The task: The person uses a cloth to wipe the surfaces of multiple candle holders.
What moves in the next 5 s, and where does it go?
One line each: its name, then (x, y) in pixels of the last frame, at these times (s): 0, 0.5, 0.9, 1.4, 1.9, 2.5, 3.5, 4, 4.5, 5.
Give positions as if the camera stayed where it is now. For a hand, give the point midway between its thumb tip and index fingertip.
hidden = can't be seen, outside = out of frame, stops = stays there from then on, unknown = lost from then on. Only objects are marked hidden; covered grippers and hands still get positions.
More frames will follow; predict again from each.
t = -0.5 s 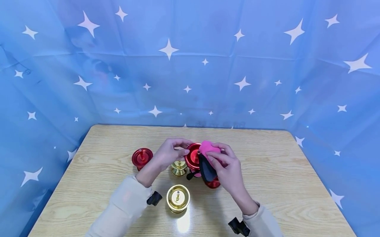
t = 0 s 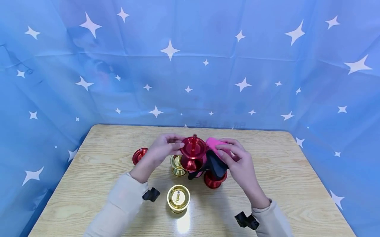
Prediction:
red metallic candle holder: (193, 153) (195, 149) (198, 145) (199, 146) (200, 143) (198, 145) (198, 144) (200, 145) stops
left hand: (190, 143) (193, 137) (199, 141) (201, 144) (205, 142) (202, 145) (203, 144) (202, 144) stops
right hand: (221, 151) (217, 153) (219, 150) (220, 142) (222, 141) (220, 144) stops

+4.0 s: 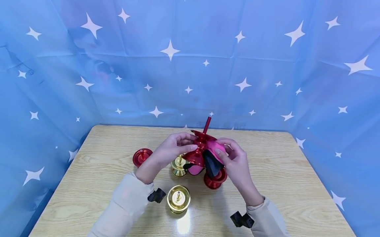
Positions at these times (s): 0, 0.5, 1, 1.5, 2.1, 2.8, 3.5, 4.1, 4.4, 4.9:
red metallic candle holder: (200, 145) (196, 146) (198, 147) (196, 147) (196, 148) (189, 139) (176, 137) (180, 142) (180, 142) (181, 139)
pink and black cloth: (212, 159) (211, 158) (211, 159) (210, 157) (211, 158) (214, 154) (231, 152) (229, 155) stops
left hand: (202, 144) (201, 145) (201, 147) (200, 146) (197, 143) (185, 133) (174, 135) (178, 141) stops
right hand: (220, 147) (218, 147) (220, 146) (218, 148) (220, 147) (226, 144) (246, 141) (244, 144) stops

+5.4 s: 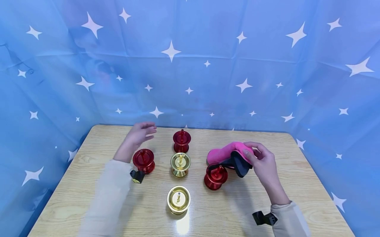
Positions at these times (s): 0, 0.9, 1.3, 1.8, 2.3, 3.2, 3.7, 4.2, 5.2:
red metallic candle holder: (144, 161) (143, 161) (143, 159) (153, 143) (192, 146) (202, 153) (204, 154) (205, 155) (203, 152)
pink and black cloth: (232, 157) (233, 159) (234, 157) (234, 147) (216, 151) (215, 161) (215, 164) (214, 165) (226, 157)
left hand: (158, 127) (140, 158) (140, 155) (151, 138) (187, 139) (202, 150) (206, 151) (207, 152) (200, 145)
right hand: (248, 147) (250, 149) (250, 147) (250, 136) (230, 139) (218, 152) (215, 153) (215, 153) (232, 145)

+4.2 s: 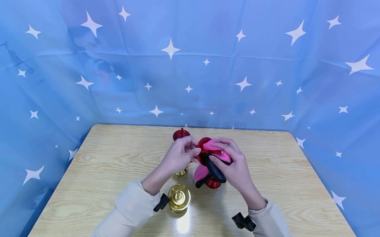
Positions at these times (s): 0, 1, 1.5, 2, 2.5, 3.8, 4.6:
pink and black cloth: (214, 163) (226, 155) (217, 161) (216, 165) (218, 166) (215, 161) (212, 162)
left hand: (206, 150) (200, 143) (205, 143) (206, 145) (207, 147) (202, 143) (200, 142)
right hand: (214, 151) (231, 143) (215, 150) (211, 156) (213, 158) (220, 154) (217, 155)

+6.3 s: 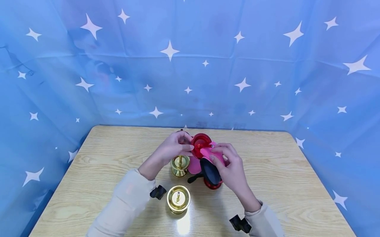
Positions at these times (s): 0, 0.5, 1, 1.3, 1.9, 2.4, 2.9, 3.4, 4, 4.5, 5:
red metallic candle holder: (200, 145) (197, 152) (198, 147) (196, 153) (199, 148) (196, 152) (199, 148) (197, 158) (191, 143) (198, 146) (199, 143)
pink and black cloth: (209, 165) (211, 166) (207, 166) (211, 166) (209, 167) (210, 168) (207, 168) (215, 165) (211, 163) (211, 163) (211, 158)
left hand: (199, 145) (202, 145) (200, 143) (199, 147) (199, 144) (201, 144) (200, 147) (199, 149) (190, 134) (198, 139) (202, 142)
right hand: (215, 154) (215, 156) (212, 155) (214, 155) (214, 157) (213, 158) (211, 156) (217, 156) (222, 153) (220, 151) (221, 145)

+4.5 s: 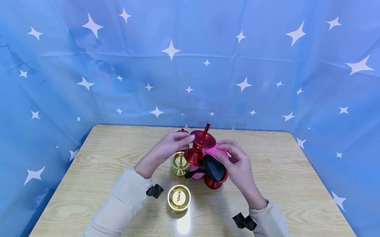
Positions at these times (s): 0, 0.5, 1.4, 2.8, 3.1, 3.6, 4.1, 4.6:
left hand: (199, 139) (203, 142) (204, 145) stops

